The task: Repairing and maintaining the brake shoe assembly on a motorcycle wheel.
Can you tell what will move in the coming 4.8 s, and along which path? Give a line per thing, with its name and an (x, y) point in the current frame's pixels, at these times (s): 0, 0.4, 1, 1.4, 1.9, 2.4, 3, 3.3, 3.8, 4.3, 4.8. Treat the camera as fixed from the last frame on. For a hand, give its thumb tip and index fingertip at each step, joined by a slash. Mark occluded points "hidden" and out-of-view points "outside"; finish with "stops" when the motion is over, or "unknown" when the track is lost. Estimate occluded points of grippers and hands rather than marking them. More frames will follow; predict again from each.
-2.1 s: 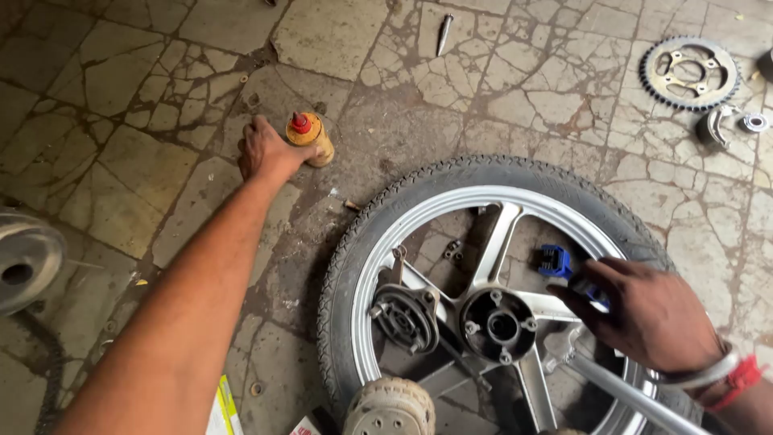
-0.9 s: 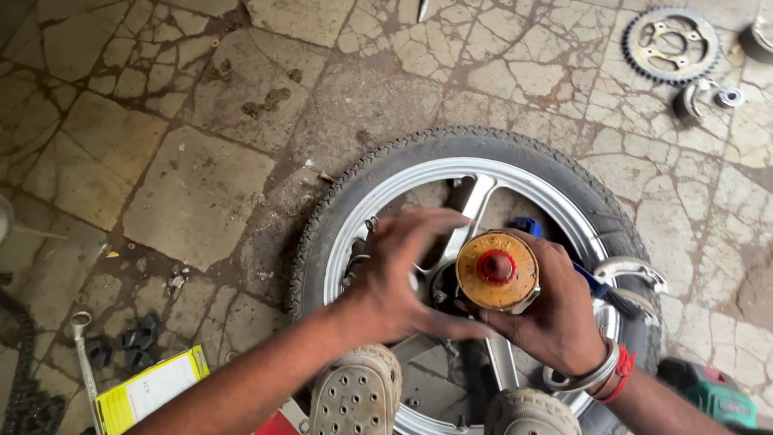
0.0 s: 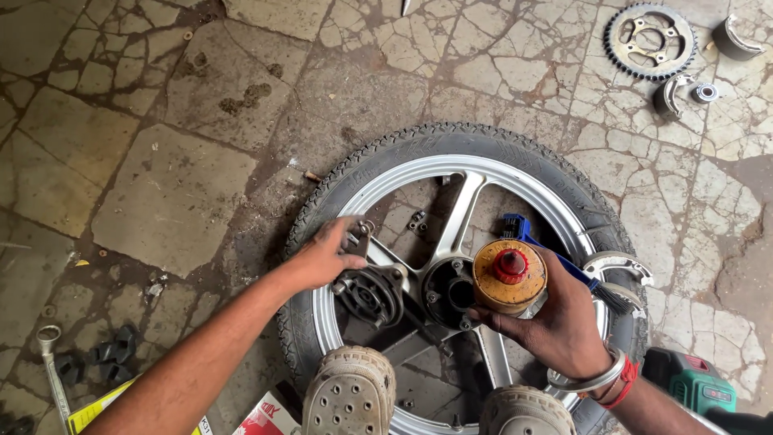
yellow oil bottle with red nozzle: (508, 278) (514, 278) (516, 276) (518, 273) (522, 274) (521, 277) (521, 280) (522, 274) (518, 226) (475, 218) (457, 217)
round metal brake backing plate: (368, 294) (378, 304) (366, 283) (365, 344) (371, 342) (361, 294) (358, 217) (370, 235) (353, 232) (353, 248) (341, 259)
left hand: (362, 263)/(355, 213) (370, 277)/(354, 232) (358, 250)/(339, 216) (370, 294)/(357, 258) (367, 298)/(371, 299) (339, 266)/(366, 275) (292, 209)/(362, 204) (350, 217)/(384, 217) (372, 208)/(393, 236) (394, 209)/(415, 220) (388, 201)/(424, 213)
right hand: (485, 320)/(509, 253) (485, 319)/(513, 252) (483, 318)/(516, 252) (486, 317)/(513, 253) (497, 318)/(521, 250) (494, 319)/(519, 252) (490, 324)/(518, 254) (496, 320)/(523, 250) (526, 262)/(540, 178) (525, 257)/(485, 182) (519, 249)/(476, 182)

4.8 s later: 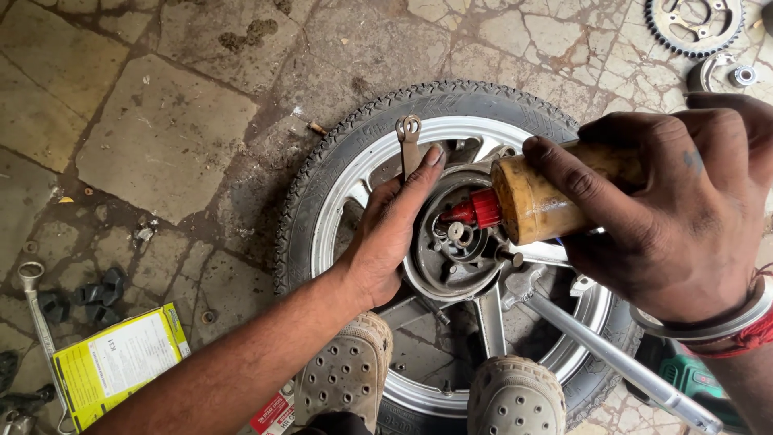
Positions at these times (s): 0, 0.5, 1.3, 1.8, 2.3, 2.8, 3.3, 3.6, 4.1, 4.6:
yellow oil bottle with red nozzle: (562, 191) (551, 193) (545, 195) (545, 198) (648, 116) (678, 183) (685, 187) stops
round metal brake backing plate: (457, 237) (460, 238) (459, 237) (460, 238) (449, 236) (454, 245) (465, 267) (465, 298) (469, 267) (461, 288)
left hand: (430, 161)/(460, 179) (428, 163)/(461, 178) (425, 164)/(462, 170) (425, 162)/(463, 172) (422, 168)/(437, 194) (423, 170)/(443, 192) (441, 192)/(454, 215) (443, 206)/(483, 212) (423, 192)/(469, 217) (429, 203)/(461, 224)
right hand: (566, 229)/(540, 150) (573, 225)/(538, 142) (566, 229)/(534, 143) (550, 228)/(537, 142) (579, 175)/(663, 88) (658, 186)/(700, 175) (653, 145)/(655, 131) (485, 172)/(451, 156) (526, 186)/(516, 174) (550, 232)/(541, 212)

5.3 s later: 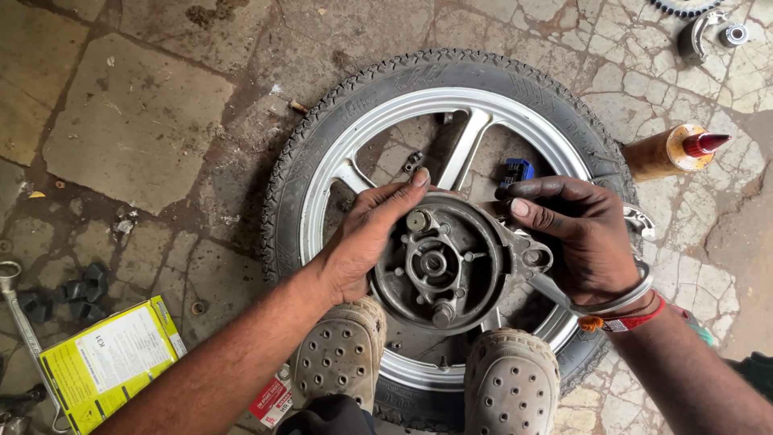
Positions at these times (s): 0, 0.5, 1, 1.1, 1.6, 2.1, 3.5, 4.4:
round metal brake backing plate: (436, 262) (438, 261) (439, 257) (431, 252) (425, 286) (432, 235) (412, 227) (405, 216)
left hand: (417, 180)/(440, 205) (419, 183)/(437, 201) (419, 181)/(436, 203) (413, 175)/(437, 200) (435, 203)/(464, 224) (391, 185)/(400, 189) (383, 170)/(387, 204) (371, 158)/(385, 184)
right hand: (523, 207)/(521, 190) (519, 211)/(516, 194) (516, 209)/(516, 194) (513, 231)/(510, 209) (479, 238)/(470, 256) (504, 253)/(476, 262) (478, 287)/(469, 245) (503, 252)/(486, 223)

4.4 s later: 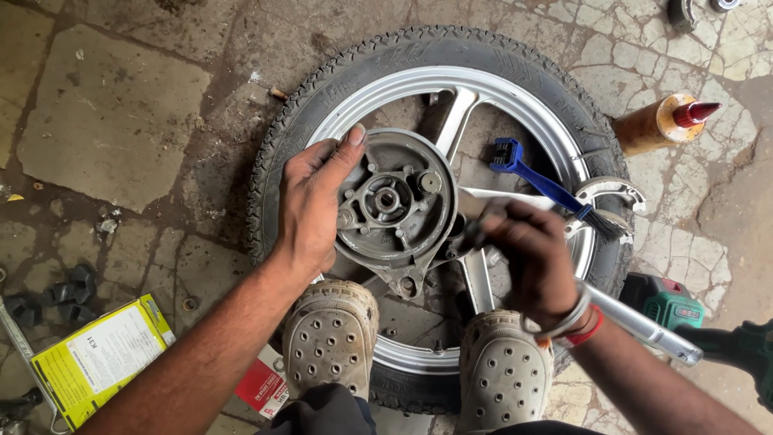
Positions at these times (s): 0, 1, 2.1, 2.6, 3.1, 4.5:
round metal brake backing plate: (389, 201) (448, 226) (495, 227) stops
blue chain cleaning brush: (551, 190) (551, 190) (551, 190) (551, 190) (563, 110) (598, 59)
left hand: (352, 140)/(369, 167) (392, 220)/(376, 226) (383, 269)/(364, 242) (351, 243)/(349, 230) (346, 230)/(348, 225) (346, 227)/(347, 222)
right hand: (494, 233)/(476, 203) (502, 165)/(493, 168) (556, 363)/(595, 390) (561, 245)/(593, 222) (569, 150)/(583, 149) (586, 169)/(594, 143)

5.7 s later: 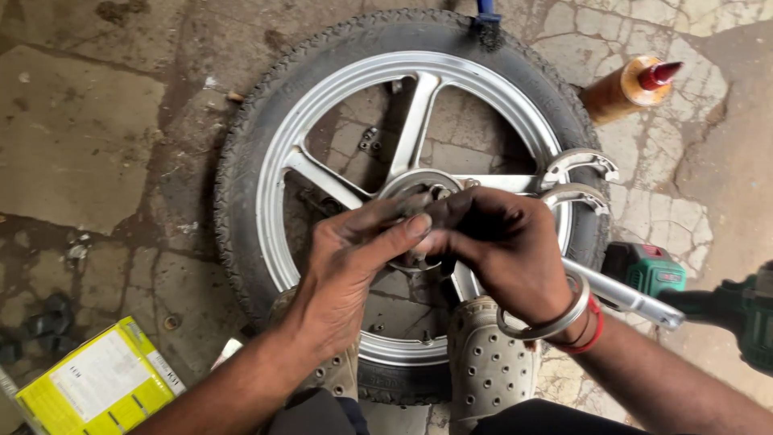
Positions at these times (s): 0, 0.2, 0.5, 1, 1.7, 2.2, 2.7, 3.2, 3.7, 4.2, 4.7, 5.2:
curved silver brake shoe: (580, 158) (580, 158) (580, 158) (572, 166) hidden (406, 232) (414, 228) (420, 229) (417, 231) (411, 230) (412, 264) (393, 287)
small dark brake spring: hidden hidden hidden (375, 238) (402, 235) hidden hidden hidden hidden hidden hidden (408, 241)
small dark brake spring: hidden hidden hidden hidden (363, 230) (341, 233) (337, 232) (342, 234) (341, 233) hidden hidden hidden
left hand: (417, 236)/(427, 218) (409, 239)/(414, 240) (389, 243)/(382, 245) (389, 249)/(381, 251) (388, 240)/(384, 231) (385, 237)/(367, 234) (384, 237)/(365, 234) (387, 240)/(358, 232) (386, 246)/(368, 213) (391, 246)/(391, 225) (383, 248)/(402, 242) (378, 268)/(418, 240)
right hand: (431, 236)/(433, 218) (424, 255)/(435, 237) (538, 200)/(542, 140) (560, 194)/(574, 159) (497, 198)/(481, 198) (438, 245)/(419, 228) (428, 249)/(418, 234) (429, 250)/(423, 241) (420, 264)/(421, 248) (417, 257)/(422, 249) (434, 284)/(452, 246) (433, 301)/(438, 266)

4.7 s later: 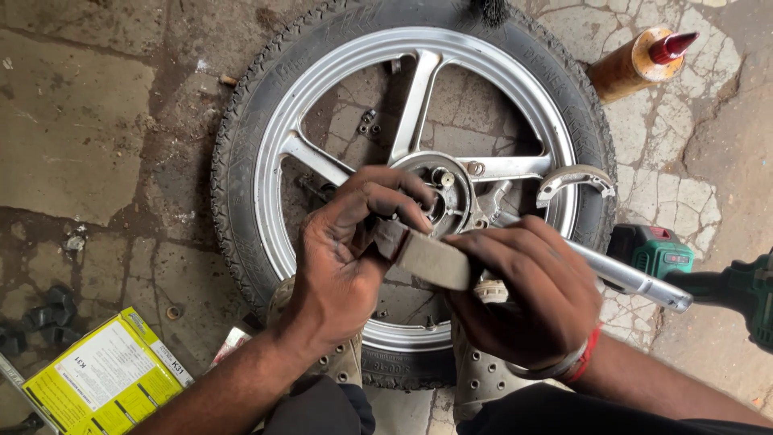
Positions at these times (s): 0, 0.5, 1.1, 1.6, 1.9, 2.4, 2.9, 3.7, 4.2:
curved silver brake shoe: (431, 257) (411, 282) (414, 228) (424, 255) (418, 264) (394, 275) (362, 263) (342, 231) (372, 236)
curved silver brake shoe: (576, 175) (576, 175) (576, 175) (576, 175) (576, 175) (576, 175) (564, 183) (532, 193) (444, 240)
small dark brake spring: hidden (423, 229) (441, 200) (430, 215) (435, 220) (436, 231) (406, 221) hidden hidden
left hand: (396, 236)/(417, 231) (391, 257)/(434, 229) (426, 253)/(424, 230) (414, 242)/(426, 227) (415, 243)/(427, 241) (418, 239)/(410, 265) (379, 227)/(374, 261) (352, 201)/(356, 214) (403, 233)/(389, 235)
right hand: (449, 273)/(469, 234) (450, 292)/(456, 257) (449, 269)/(443, 236) (461, 226)/(456, 205) (466, 223)/(461, 227) (453, 238)/(452, 246) (561, 216)/(585, 175) (555, 173)/(539, 174) (461, 212)/(432, 225)

